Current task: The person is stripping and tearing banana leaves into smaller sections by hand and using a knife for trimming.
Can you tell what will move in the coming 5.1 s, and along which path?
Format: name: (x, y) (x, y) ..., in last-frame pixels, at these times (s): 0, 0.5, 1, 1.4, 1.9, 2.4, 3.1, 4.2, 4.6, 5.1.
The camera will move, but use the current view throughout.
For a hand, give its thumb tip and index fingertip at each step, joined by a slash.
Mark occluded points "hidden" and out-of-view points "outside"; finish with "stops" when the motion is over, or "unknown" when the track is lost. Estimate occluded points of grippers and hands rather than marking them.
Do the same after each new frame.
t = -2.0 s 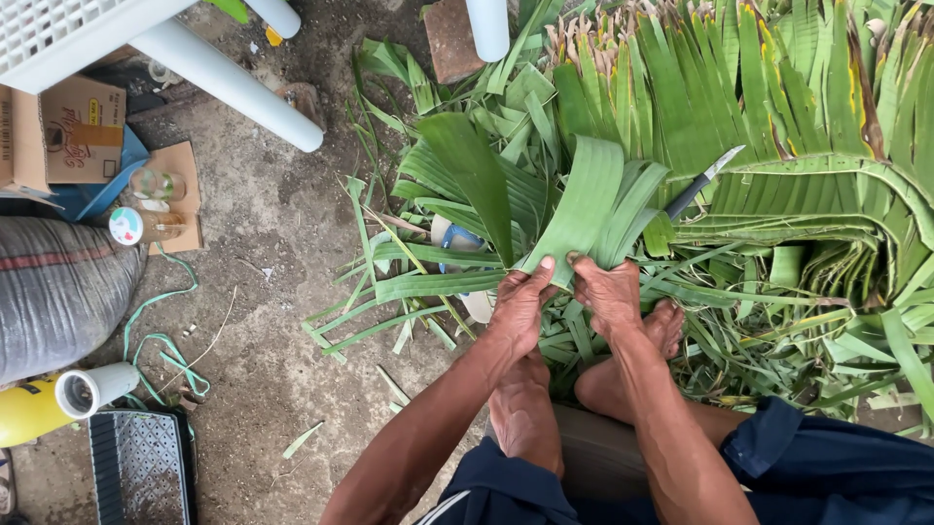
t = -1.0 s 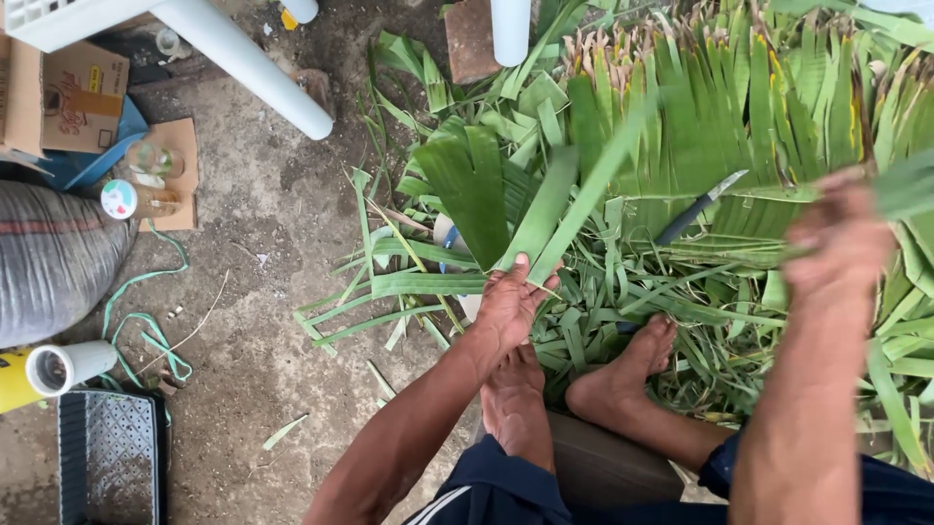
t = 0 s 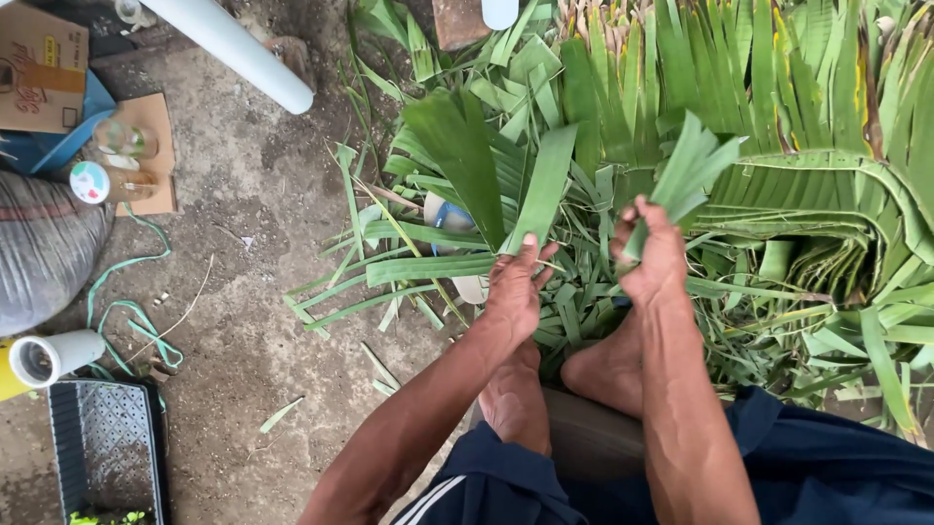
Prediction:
bundle of banana leaf strips: (683, 178) (615, 188) (614, 188) (618, 188) (629, 185) (833, 187) (734, 201) (675, 208) (811, 228) (664, 200)
wide torn banana leaf section: (489, 190) (493, 192) (491, 193) (492, 194) (490, 189) (485, 186) (485, 175) (505, 168) (518, 147) (531, 181)
left hand: (533, 236)/(536, 242) (541, 243)/(540, 238) (546, 247)/(545, 243) (550, 241)/(543, 249) (559, 243)/(550, 242) (534, 225)/(529, 232) (534, 220)/(547, 222) (540, 235)/(546, 235) (552, 209)/(543, 219) (555, 256)/(556, 261)
right hand: (639, 197)/(637, 201) (574, 223)/(569, 234) (560, 236)/(567, 241) (565, 234)/(573, 244) (579, 219)/(588, 233) (766, 174)/(778, 180) (696, 197)/(686, 222) (614, 231)/(623, 245) (773, 223)/(781, 228) (619, 250)/(615, 248)

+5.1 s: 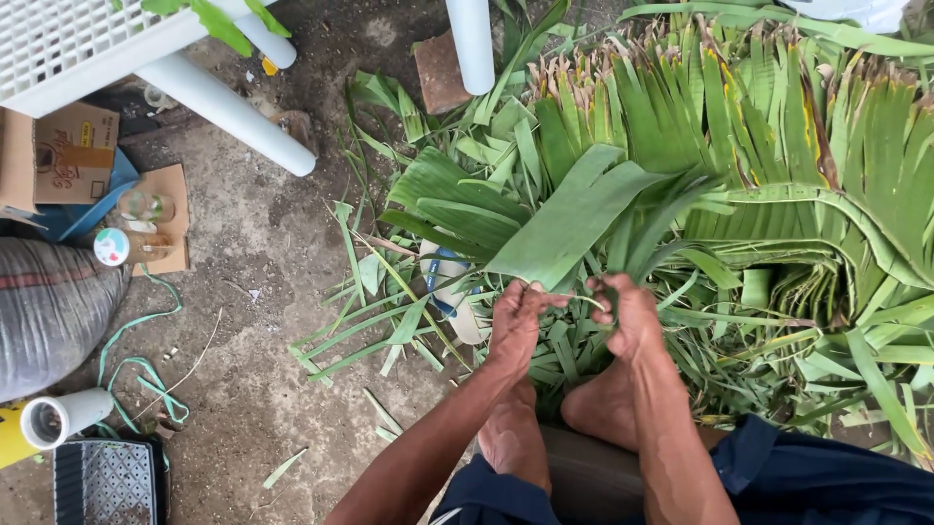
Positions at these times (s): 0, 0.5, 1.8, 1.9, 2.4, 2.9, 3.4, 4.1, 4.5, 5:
bundle of banana leaf strips: (642, 233) (623, 247) (933, 160) (909, 140) (623, 250) (610, 256) (622, 256) (628, 244) (642, 246) (633, 249)
wide torn banana leaf section: (518, 222) (517, 227) (520, 166) (539, 150) (499, 209) stops
left hand: (543, 289)/(545, 294) (541, 286)/(537, 292) (545, 210)/(541, 214) (597, 226)/(612, 226) (600, 279)/(592, 279) (584, 267)/(576, 258) (596, 285)/(591, 282) (581, 295)/(576, 290) stops
right hand: (605, 281)/(601, 280) (572, 290)/(585, 290) (810, 191)/(824, 208) (758, 220)/(769, 232) (597, 312)/(604, 319) (589, 315)/(599, 317) (590, 307)/(596, 311) (596, 303)/(598, 302) (603, 298)/(607, 305) (596, 300)/(600, 309)

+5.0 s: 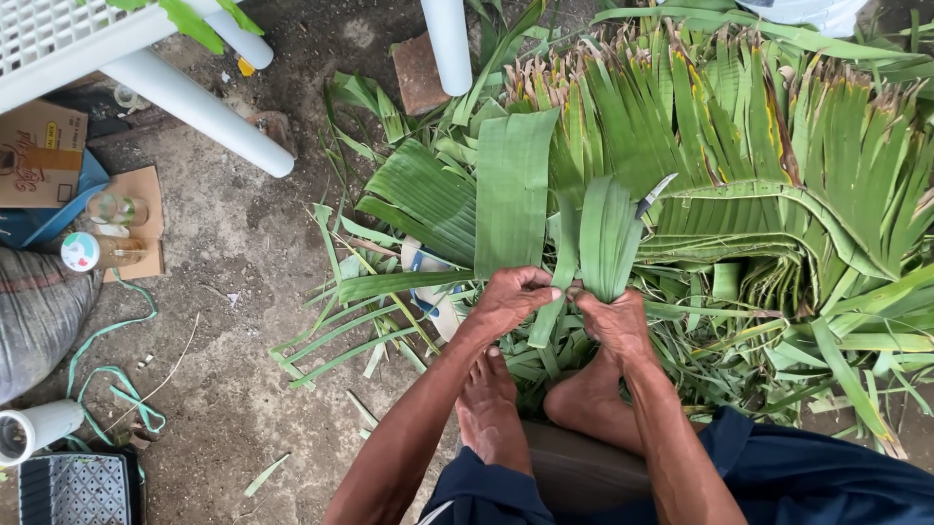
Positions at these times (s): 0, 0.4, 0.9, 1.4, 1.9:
bundle of banana leaf strips: (607, 244) (613, 240) (580, 254) (590, 250) (576, 233)
left hand: (557, 293)/(554, 288) (556, 284)/(551, 281) (555, 281)/(553, 290) (560, 321)/(541, 329) (496, 280)/(510, 309)
right hand: (573, 295)/(577, 304) (581, 280)/(578, 289) (554, 290)/(554, 298) (561, 270)/(555, 292) (538, 298)/(545, 300)

